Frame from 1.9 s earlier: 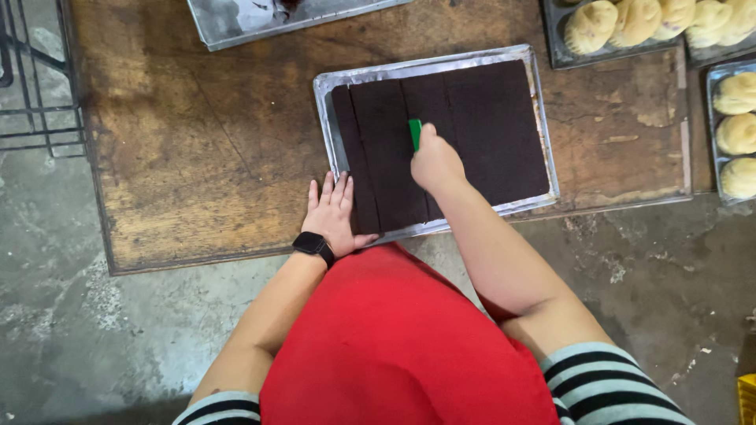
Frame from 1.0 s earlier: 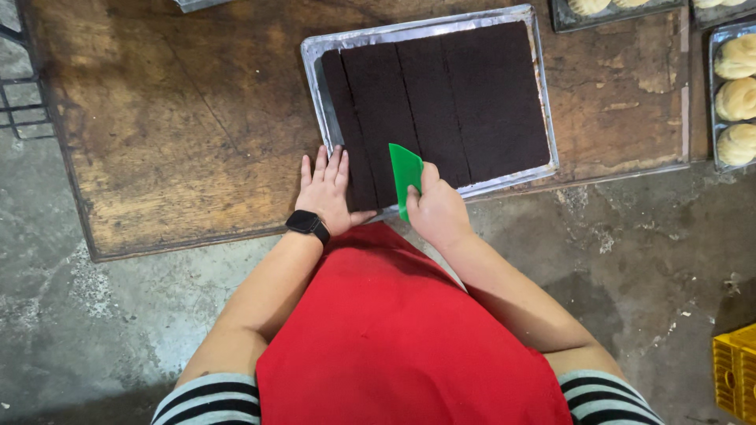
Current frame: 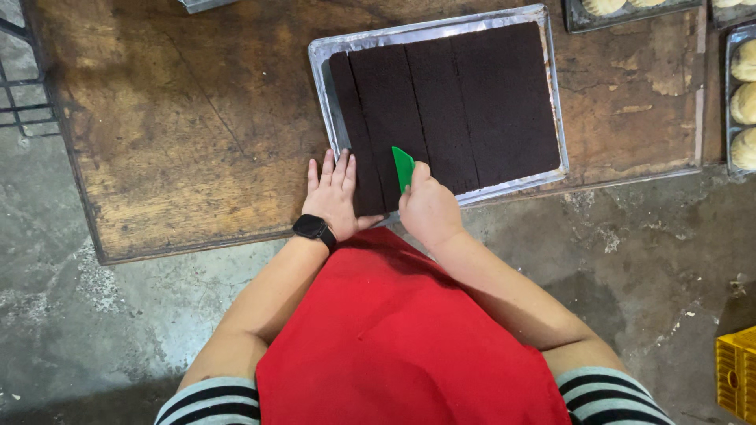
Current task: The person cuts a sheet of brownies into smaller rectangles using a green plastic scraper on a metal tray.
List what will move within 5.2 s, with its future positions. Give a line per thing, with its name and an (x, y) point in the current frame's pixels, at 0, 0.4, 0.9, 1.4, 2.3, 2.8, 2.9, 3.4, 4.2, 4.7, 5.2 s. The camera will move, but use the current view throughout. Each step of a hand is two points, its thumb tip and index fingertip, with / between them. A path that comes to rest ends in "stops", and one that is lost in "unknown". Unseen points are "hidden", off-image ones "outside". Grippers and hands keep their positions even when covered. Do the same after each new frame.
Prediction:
green plastic scraper: (404, 169) (398, 154) (402, 148) (388, 118) (382, 100) (386, 87) (385, 80) (383, 65) (546, 202) (467, 223) (398, 201)
dark brownie sheet: (444, 117) (444, 117) (444, 117) (444, 117) (444, 117) (444, 117) (444, 117) (444, 117) (449, 129) (421, 134) (420, 135)
shallow metal brownie tray: (439, 116) (439, 116) (439, 116) (439, 116) (439, 116) (439, 116) (439, 116) (439, 116) (449, 129) (418, 134) (417, 134)
left hand: (380, 220)/(348, 155) (380, 218)/(349, 155) (380, 220)/(348, 157) (379, 218)/(348, 158) (379, 224)/(347, 162) (381, 227)/(350, 164) (381, 226)/(350, 163) (384, 226)/(354, 164) (376, 172)/(339, 128) (337, 130)/(302, 91) (342, 187)/(308, 148)
right hand: (406, 188)/(419, 175) (403, 170)/(409, 161) (404, 170)/(414, 151) (393, 137)/(400, 127) (389, 118)/(396, 108) (389, 110)/(399, 88) (389, 101)/(398, 81) (392, 84)/(396, 67) (551, 206)/(572, 192) (472, 229)/(483, 216) (403, 212)/(415, 194)

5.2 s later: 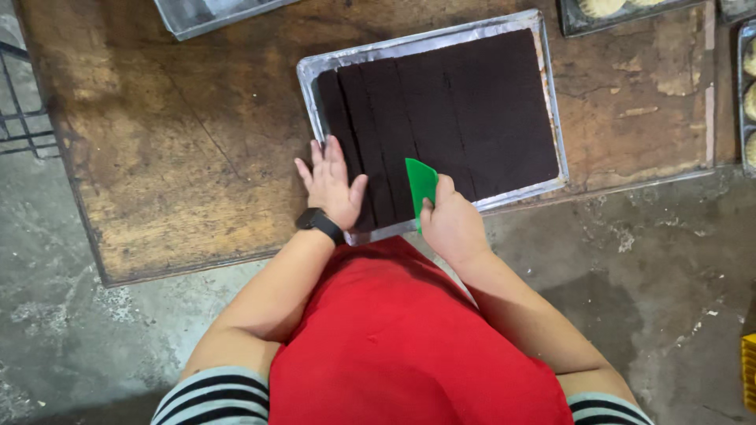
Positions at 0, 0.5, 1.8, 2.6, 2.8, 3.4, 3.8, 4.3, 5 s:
green plastic scraper: (421, 189) (415, 178) (417, 170) (407, 154) (409, 157) (399, 115) (395, 102) (398, 83) (390, 61)
left hand: (365, 177)/(330, 139) (371, 178)/(334, 136) (373, 177)/(337, 134) (375, 176)/(336, 131) (375, 176)/(337, 131) (375, 178)/(337, 133) (377, 175)/(338, 128) stops
right hand: (426, 200)/(438, 182) (421, 191)/(434, 173) (422, 187)/(434, 169) (408, 171)/(417, 162) (411, 178)/(417, 163) (401, 141)/(410, 123) (401, 122)/(407, 113) (401, 106)/(411, 88) (397, 84)/(404, 68)

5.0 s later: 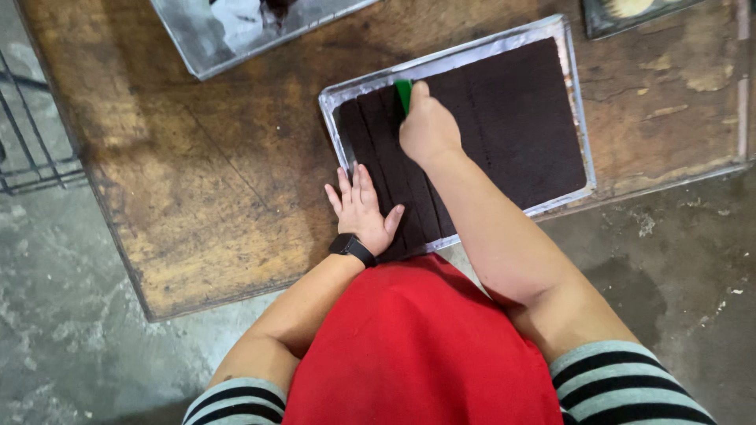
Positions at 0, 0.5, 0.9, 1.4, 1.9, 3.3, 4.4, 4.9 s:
green plastic scraper: (404, 96) (479, 190) (542, 214) (458, 200) (452, 188) (434, 129) (419, 78) (454, 161)
left hand: (401, 208)/(359, 167) (406, 209)/(367, 169) (391, 198)/(352, 161) (369, 218)/(336, 183) (370, 216)/(339, 179) (376, 215)/(342, 175) stops
right hand: (413, 117)/(419, 101) (487, 196)/(503, 184) (549, 216)/(568, 204) (464, 214)/(476, 204) (458, 204)/(469, 194) (437, 146)/(447, 138) (429, 93)/(432, 81) (461, 167)/(473, 155)

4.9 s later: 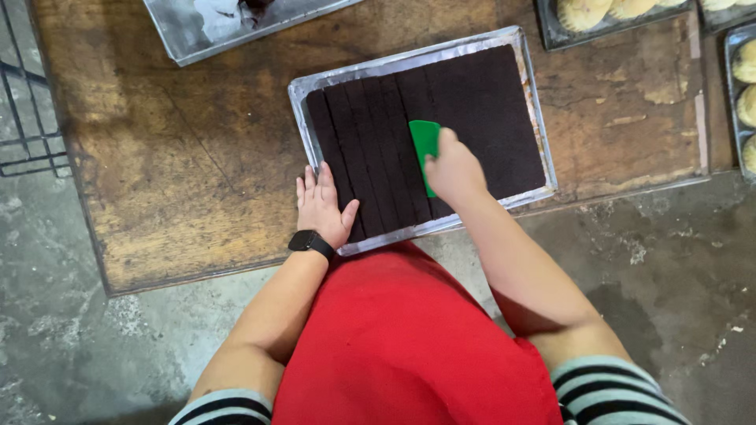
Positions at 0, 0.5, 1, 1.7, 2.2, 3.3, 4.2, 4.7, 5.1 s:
green plastic scraper: (425, 151) (451, 185) (449, 174) (438, 162) (434, 128) (424, 78) (463, 171) (537, 91) (522, 85)
dark brownie sheet: (425, 142) (425, 142) (425, 142) (425, 142) (425, 142) (425, 142) (425, 142) (418, 140) (402, 137)
shallow metal brownie tray: (423, 141) (423, 141) (423, 141) (423, 141) (423, 141) (423, 141) (423, 141) (418, 139) (402, 136)
left hand: (357, 203)/(325, 165) (355, 202)/(323, 164) (356, 201)/(326, 162) (357, 202)/(324, 163) (358, 203)/(323, 164) (360, 202)/(324, 161) (368, 209)/(331, 168) (323, 128)/(297, 102) (303, 159)/(273, 136)
right hand: (431, 157)/(443, 145) (459, 192)/(474, 182) (456, 186)/(469, 179) (442, 175)/(451, 169) (436, 148)/(447, 133) (426, 94)/(437, 81) (472, 173)/(489, 162) (547, 86)/(556, 69) (527, 78)/(533, 58)

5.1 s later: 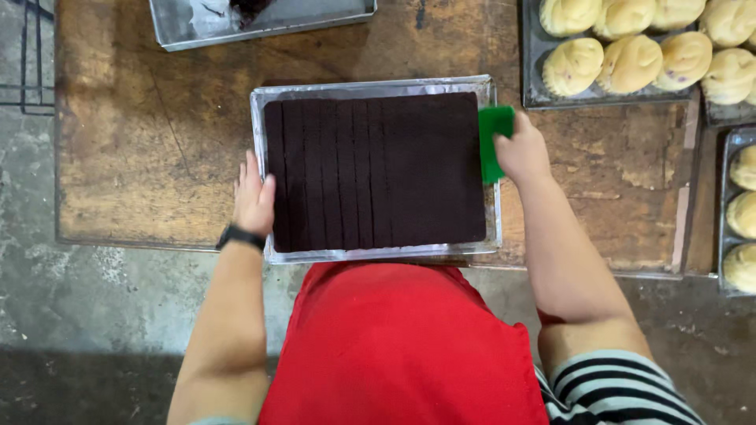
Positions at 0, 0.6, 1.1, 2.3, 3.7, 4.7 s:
green plastic scraper: (495, 142) (479, 169) (475, 205) (442, 216) (506, 240) (422, 191)
dark brownie sheet: (374, 172) (361, 170) (359, 172) (354, 162) stops
shallow metal brownie tray: (376, 171) (362, 170) (360, 171) (356, 161) stops
left hand: (272, 180)/(248, 154) (297, 237)/(249, 192) (302, 261)/(254, 211) (343, 237)/(325, 177) (286, 203)/(251, 163) (246, 203)/(244, 180)
right hand: (499, 136)/(509, 117) (483, 166)/(495, 152) (474, 203)/(483, 186) (447, 221)/(463, 201) (513, 242)/(531, 225) (424, 206)/(436, 190)

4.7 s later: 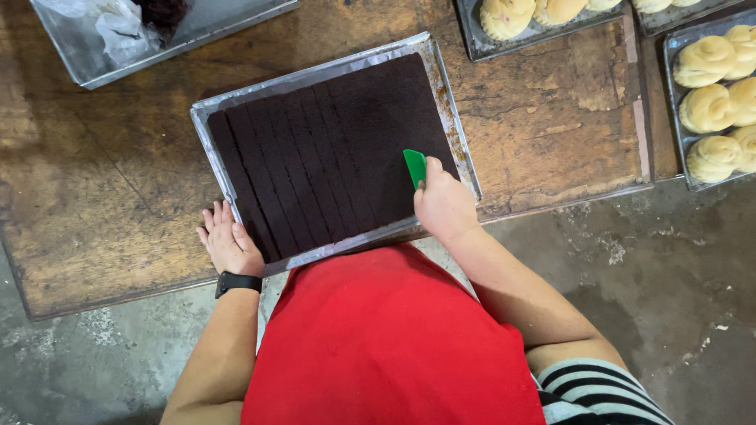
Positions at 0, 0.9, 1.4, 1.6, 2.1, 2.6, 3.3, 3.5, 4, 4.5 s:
green plastic scraper: (416, 168) (415, 162) (410, 146) (403, 137) (402, 128) (398, 115) (395, 112) (395, 102) (384, 79) (382, 72)
left hand: (237, 223)/(228, 200) (247, 227)/(231, 206) (248, 227)/(232, 206) (249, 228)/(232, 207) (251, 229)/(232, 207) (252, 230)/(234, 208) (253, 232)/(234, 211) (255, 232)/(236, 210) stops
right hand: (422, 183)/(430, 163) (419, 176)/(424, 167) (416, 165)/(420, 149) (410, 157)/(414, 141) (407, 144)/(413, 135) (404, 134)/(411, 116) (402, 130)/(407, 118) (401, 121)/(407, 104) (391, 95)/(396, 84) (392, 88)/(394, 74)

